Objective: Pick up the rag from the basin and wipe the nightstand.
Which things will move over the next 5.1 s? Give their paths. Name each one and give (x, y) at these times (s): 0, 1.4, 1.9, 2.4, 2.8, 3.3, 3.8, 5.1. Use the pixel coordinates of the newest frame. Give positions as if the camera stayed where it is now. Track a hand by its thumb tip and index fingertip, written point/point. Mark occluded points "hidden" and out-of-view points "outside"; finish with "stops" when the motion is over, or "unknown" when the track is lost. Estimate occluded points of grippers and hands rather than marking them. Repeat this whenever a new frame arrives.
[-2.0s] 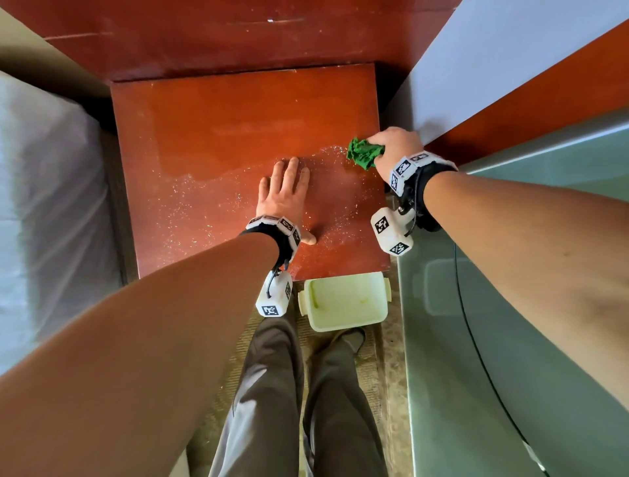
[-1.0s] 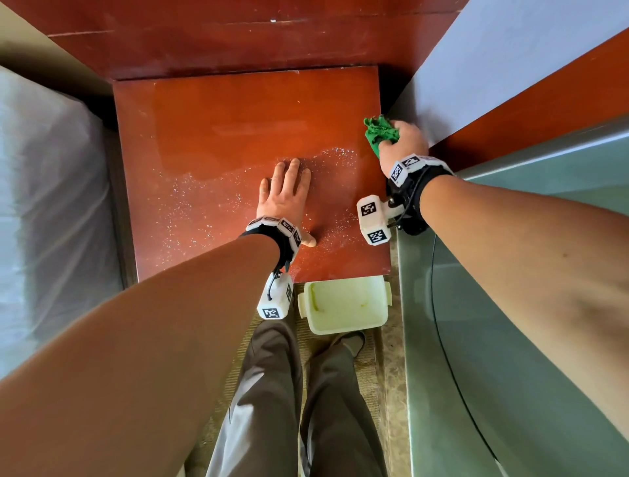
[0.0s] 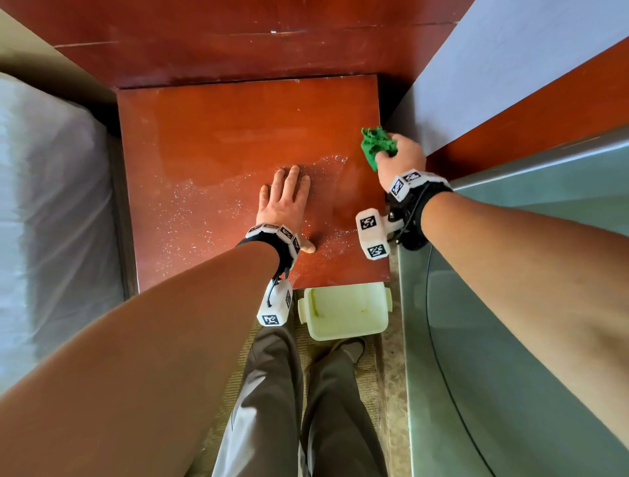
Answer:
green rag: (377, 145) (359, 151) (326, 148) (309, 223) (334, 149) (288, 227) (310, 162) (309, 165)
left hand: (313, 252)/(304, 175) (276, 250)/(232, 180) (274, 250)/(231, 182) (275, 250)/(231, 182) (274, 250)/(232, 183) (274, 251)/(232, 183) (251, 244)/(204, 179) (227, 249)/(167, 187)
right hand: (385, 152)/(382, 135) (368, 156)/(367, 142) (340, 153)/(333, 135) (319, 217)/(304, 210) (344, 155)/(345, 137) (305, 221)/(280, 216) (314, 167)/(311, 149) (315, 170)/(320, 151)

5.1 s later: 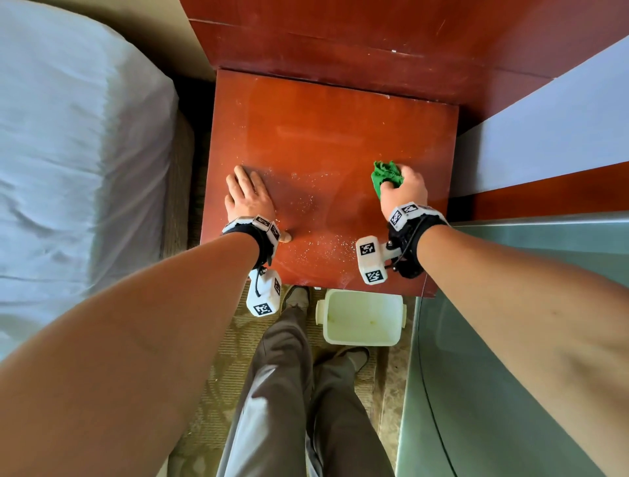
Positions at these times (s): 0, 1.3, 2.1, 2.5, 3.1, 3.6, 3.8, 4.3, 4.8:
green rag: (385, 176) (341, 162) (314, 173) (306, 159) (294, 192) (278, 169) (268, 202) (275, 229) (350, 222)
left hand: (290, 240)/(247, 170) (286, 234)/(249, 173) (260, 231)/(230, 158) (255, 238)/(230, 158) (254, 238)/(229, 157) (253, 239)/(228, 158) (252, 238)/(228, 157) (254, 236)/(228, 158) (280, 254)/(246, 183)
right hand: (392, 182)/(398, 165) (352, 169)/(351, 154) (325, 176)/(318, 162) (318, 164)/(312, 148) (304, 191)/(295, 181) (291, 174)/(282, 158) (283, 202)/(264, 193) (287, 227)/(270, 219) (362, 226)/(356, 212)

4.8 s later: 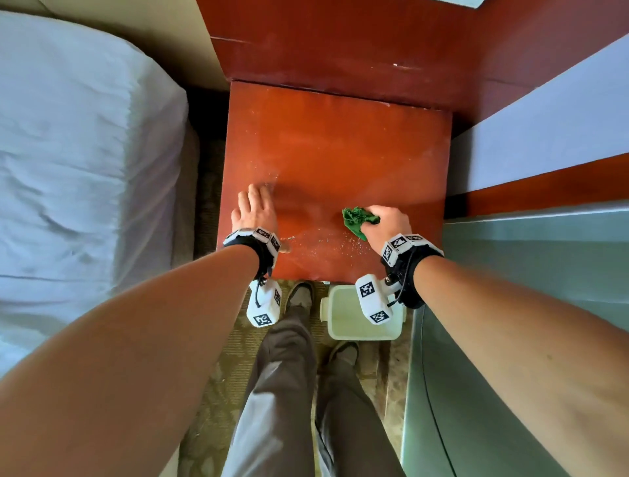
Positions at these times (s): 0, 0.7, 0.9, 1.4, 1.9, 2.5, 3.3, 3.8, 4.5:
green rag: (358, 219) (334, 213) (306, 198) (273, 154) (271, 108) (280, 109) (276, 107) (254, 131) (261, 102)
left hand: (293, 251)/(260, 186) (315, 238)/(287, 173) (301, 224)/(279, 155) (272, 168)/(267, 146) (252, 105)/(274, 94) (262, 101)/(285, 100) (256, 97)/(285, 96) (237, 127)/(257, 121) (240, 95)/(264, 86)
right hand: (369, 223)/(363, 210) (343, 219)/(339, 200) (316, 202)/(312, 185) (277, 162)/(275, 139) (301, 154)/(310, 120) (294, 158)/(306, 119) stops

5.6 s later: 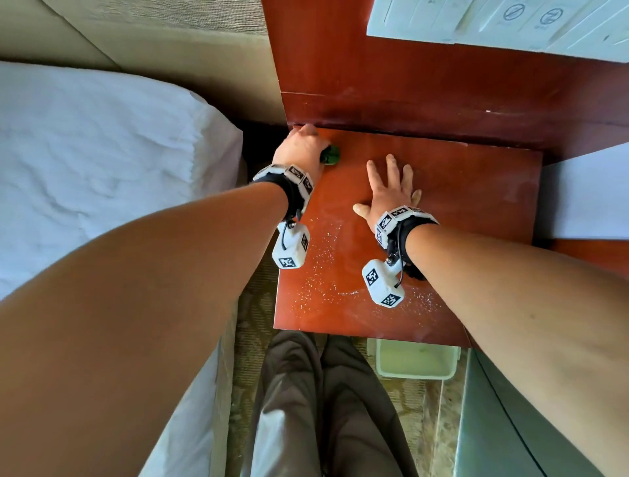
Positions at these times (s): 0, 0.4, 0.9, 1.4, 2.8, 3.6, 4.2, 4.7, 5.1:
green rag: (329, 155) (329, 201) (332, 194) (350, 178) (330, 225) (314, 231) (305, 263) (297, 265) (300, 260)
left hand: (316, 158)/(329, 141) (312, 201)/(334, 188) (318, 199)/(329, 182) (334, 180)/(353, 167) (315, 230)/(334, 214) (295, 235)/(316, 218) (291, 268)/(308, 248) (292, 274)/(299, 251) (290, 268)/(301, 247)
right hand: (358, 208)/(370, 163) (359, 207)/(370, 164) (365, 220)/(377, 175) (362, 247)/(374, 196) (360, 268)/(365, 221) stops

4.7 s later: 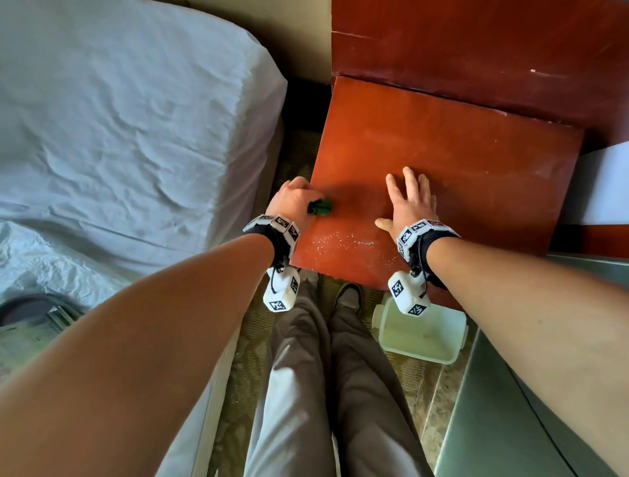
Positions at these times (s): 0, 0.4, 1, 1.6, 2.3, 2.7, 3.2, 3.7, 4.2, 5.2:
green rag: (320, 207) (323, 203) (318, 247) (305, 227) (339, 263) (329, 244) (348, 221) (339, 204) (332, 251) (330, 255)
left hand: (314, 214)/(324, 195) (313, 209)/(326, 192) (309, 257)/(319, 238) (300, 236)/(302, 220) (337, 272)/(333, 259) (322, 254)/(319, 239) (320, 250)/(310, 211) (317, 277)/(305, 203) (315, 277)/(309, 204) (313, 273)/(310, 205)
right hand: (381, 220)/(391, 177) (382, 220)/(391, 177) (381, 219)/(393, 176) (373, 226)/(372, 191) (372, 226)/(371, 191) (356, 238)/(340, 215) (362, 227)/(354, 213) (348, 211)/(343, 196) (345, 247)/(326, 242) (345, 251)/(322, 245)

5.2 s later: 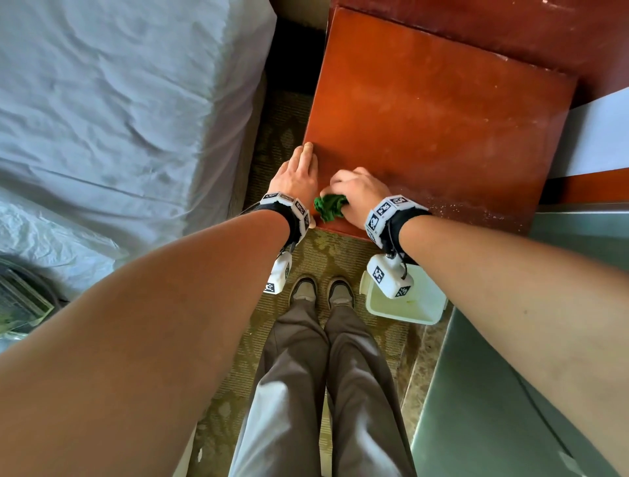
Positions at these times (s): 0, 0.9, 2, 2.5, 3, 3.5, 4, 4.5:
green rag: (330, 206) (405, 146) (400, 153) (390, 226) (347, 221) (385, 243) (435, 203) (443, 165)
left hand: (311, 227)/(307, 152) (328, 226)/(329, 152) (325, 198)/(331, 151) (326, 198)/(331, 151) (324, 204)/(330, 151) (327, 203)/(332, 150) (365, 239)/(373, 162) (378, 245)/(382, 164)
right hand: (346, 201)/(322, 195) (415, 153)/(420, 137) (416, 162)/(407, 143) (408, 222)/(384, 216) (366, 214)/(341, 214) (400, 230)/(374, 235) (445, 205)/(438, 192) (459, 171)/(454, 157)

